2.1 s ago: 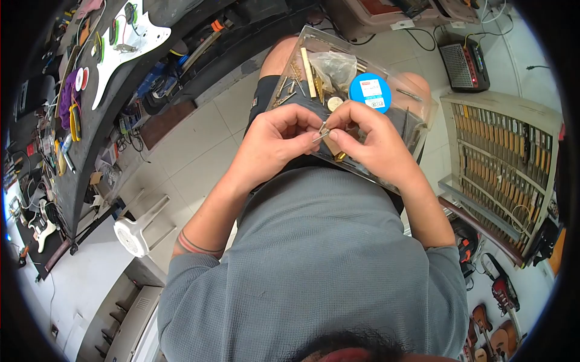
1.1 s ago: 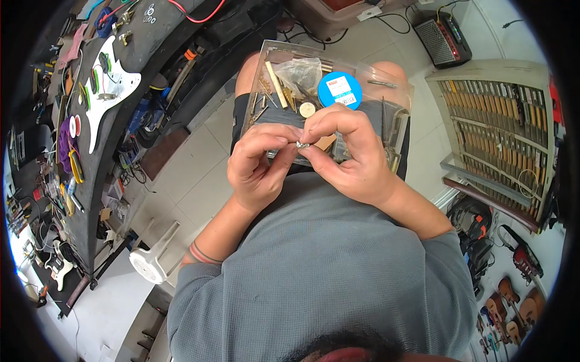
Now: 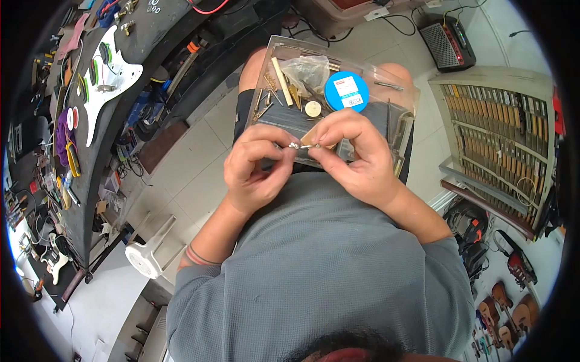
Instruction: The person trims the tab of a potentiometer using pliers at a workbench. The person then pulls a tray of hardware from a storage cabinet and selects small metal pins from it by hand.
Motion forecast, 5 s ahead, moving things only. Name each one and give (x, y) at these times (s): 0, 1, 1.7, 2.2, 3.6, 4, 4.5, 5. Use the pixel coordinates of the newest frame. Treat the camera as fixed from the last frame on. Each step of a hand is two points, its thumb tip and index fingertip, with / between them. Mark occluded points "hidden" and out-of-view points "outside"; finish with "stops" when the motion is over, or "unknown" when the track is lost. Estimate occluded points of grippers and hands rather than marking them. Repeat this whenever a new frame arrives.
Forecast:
bunch of small silver metal pins: (294, 146) (268, 117) (270, 114) (283, 121) (250, 116) (257, 117) (270, 121) (284, 126)
round blue tin with white label: (346, 92) (346, 92) (346, 92) (346, 100) (377, 87) stops
left hand: (292, 148)/(278, 149) (264, 127)/(259, 119) (262, 124)/(264, 112) (278, 134)/(281, 127) (247, 121)/(243, 117) (251, 122)/(250, 116) (270, 129)/(271, 119) (278, 133)/(276, 127)
right hand: (312, 154)/(324, 138) (307, 103)/(295, 90) (324, 107)/(322, 101) (331, 101)/(333, 95) (290, 123)/(282, 116) (278, 126)/(274, 122) (291, 134)/(290, 125) (313, 99)/(297, 87)

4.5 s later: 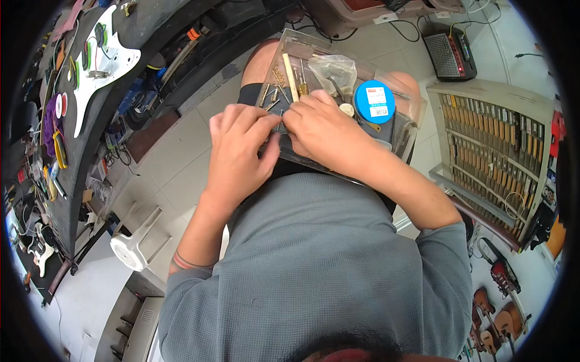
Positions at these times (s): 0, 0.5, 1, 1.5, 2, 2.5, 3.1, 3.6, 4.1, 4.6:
bunch of small silver metal pins: (276, 123) (291, 129) (286, 115) (271, 104) (242, 106) (253, 106) (262, 115) (276, 131) (281, 137) (290, 155)
small clear plastic bag of parts: (334, 73) (334, 73) (346, 87) (352, 91) (359, 95) (365, 100) stops
flat pack of brass rods: hidden hidden (330, 63) (323, 56) (332, 84) (341, 83) (352, 81) stops
left hand: (275, 131)/(278, 121) (283, 136)/(283, 130) (280, 121)/(279, 117) (268, 110)/(268, 106) (244, 110)/(244, 106) (250, 112)/(251, 103) (264, 120)/(264, 113) (278, 135)/(274, 125) (280, 139)/(280, 129) (285, 157)/(286, 148)
right hand: (295, 137)/(296, 128) (322, 103)/(308, 89) (356, 105)/(349, 96) (343, 78)/(337, 57) (356, 94)/(354, 81) (307, 96)/(284, 82) (280, 121)/(276, 108) (287, 139)/(286, 129) (291, 144)/(292, 134) (296, 159)/(305, 153)

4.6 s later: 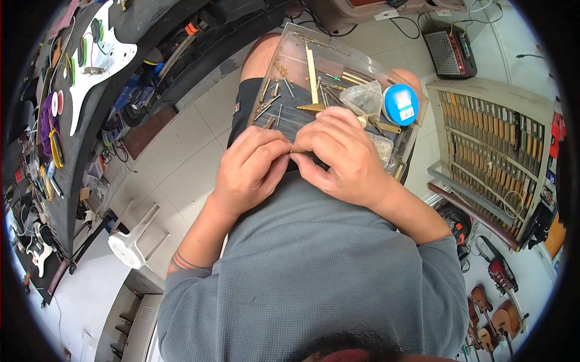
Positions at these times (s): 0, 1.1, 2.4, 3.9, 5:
bunch of small silver metal pins: (291, 152) (234, 109) (235, 107) (264, 97) (215, 93)
left hand: (286, 154)/(287, 145) (237, 114)/(238, 109) (234, 113)/(234, 103) (269, 95)/(272, 101) (214, 95)/(228, 99)
right hand: (297, 157)/(306, 151) (307, 86)/(310, 83) (286, 115)/(287, 107) (349, 75)/(345, 62) (342, 102)/(337, 89)

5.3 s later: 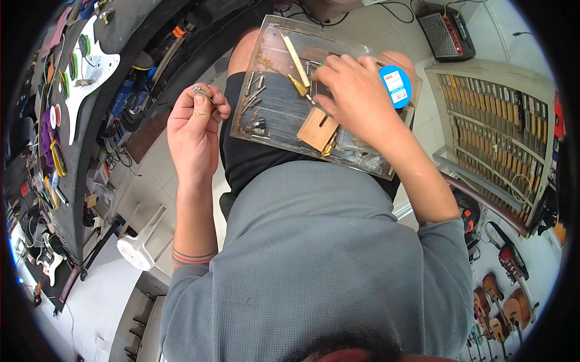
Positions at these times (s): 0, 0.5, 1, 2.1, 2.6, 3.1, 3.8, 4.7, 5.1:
bunch of small silver metal pins: (199, 91) (209, 93) (248, 112) (257, 122) (254, 118) (192, 101) (237, 99) (270, 103) (288, 94)
left hand: (198, 93)/(211, 94) (208, 95)/(222, 94) (253, 105)/(253, 105) (262, 118)/(260, 110) (261, 117)/(259, 111) (196, 100)/(206, 99) (237, 96)/(241, 95) (269, 101)/(275, 97) (284, 98)/(289, 98)
right hand: (322, 97)/(323, 83) (321, 99)/(325, 83) (279, 123)/(289, 112) (265, 133)/(274, 121) (261, 128)/(269, 116) (267, 92)/(263, 87) (275, 100)/(271, 89) (288, 111)/(288, 87) (295, 105)/(303, 95)

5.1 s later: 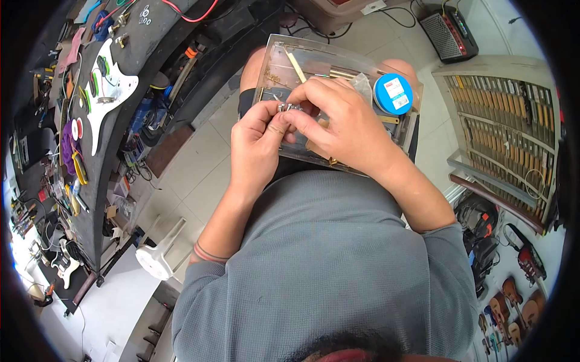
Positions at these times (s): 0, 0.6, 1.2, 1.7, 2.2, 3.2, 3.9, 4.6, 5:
bunch of small silver metal pins: (288, 108) (295, 110) (305, 134) (307, 141) (315, 132) (232, 106) (262, 102) (306, 97) (265, 95)
left hand: (286, 112)/(291, 111) (279, 109)/(288, 106) (284, 124)/(299, 129) (295, 131)/(305, 139) (248, 99)/(252, 100) (233, 110)/(240, 112) (259, 104)/(259, 100) (307, 101)/(310, 104) (267, 99)/(276, 104)
right hand: (294, 117)/(301, 107) (301, 98)/(305, 100) (300, 118)/(305, 125) (301, 128)/(305, 132) (310, 118)/(315, 124) (255, 106)/(253, 100) (278, 111)/(277, 96) (363, 163)/(366, 158) (362, 162)/(365, 157)

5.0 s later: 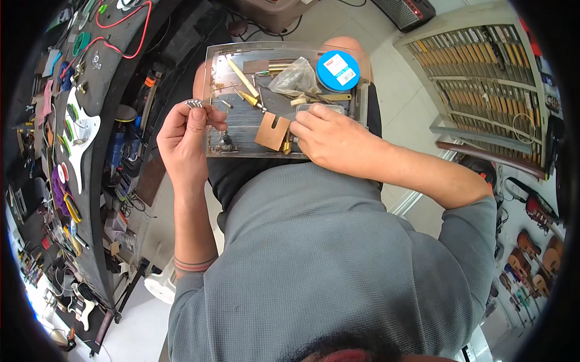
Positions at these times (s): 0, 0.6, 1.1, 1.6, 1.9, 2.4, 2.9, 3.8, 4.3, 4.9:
clear plastic hardware tray: (284, 100) (284, 100) (284, 100) (284, 100) (284, 100) (284, 100) (284, 100) (284, 100) (287, 105) (428, 50)
bunch of small silver metal pins: (195, 104) (264, 64) (331, 32) (232, 84) hidden hidden hidden (200, 120) (173, 146) (211, 83)
round blue tin with white label: (338, 71) (338, 71) (338, 71) (338, 71) (330, 70) (308, 94) (319, 91) (337, 78) (337, 78) (444, 85)
small clear plastic bag of parts: (295, 79) (295, 79) (295, 79) (295, 79) (295, 79) (295, 79) (283, 95) (289, 98) (292, 99) (439, 53)
flat pack of brass rods: (275, 67) (275, 67) (275, 67) (275, 67) (275, 67) (275, 67) (275, 67) (275, 67) (275, 67) (465, 77)
left hand: (196, 107)/(208, 110) (272, 63)/(274, 57) (334, 40)/(340, 41) (235, 82)/(243, 89) (313, 134)/(319, 128) (289, 147)/(293, 139) (271, 109)/(276, 95) (200, 117)/(206, 116) (172, 147)/(184, 140) (208, 79)/(226, 79)
right hand: (315, 144)/(317, 139) (328, 49)/(301, 44) (349, 48)/(335, 59) (368, 97)/(367, 89) (349, 88)/(346, 58) (325, 117)/(319, 88) (326, 98)/(326, 78) (286, 112)/(274, 90) (271, 45)/(275, 52) (479, 64)/(463, 65)

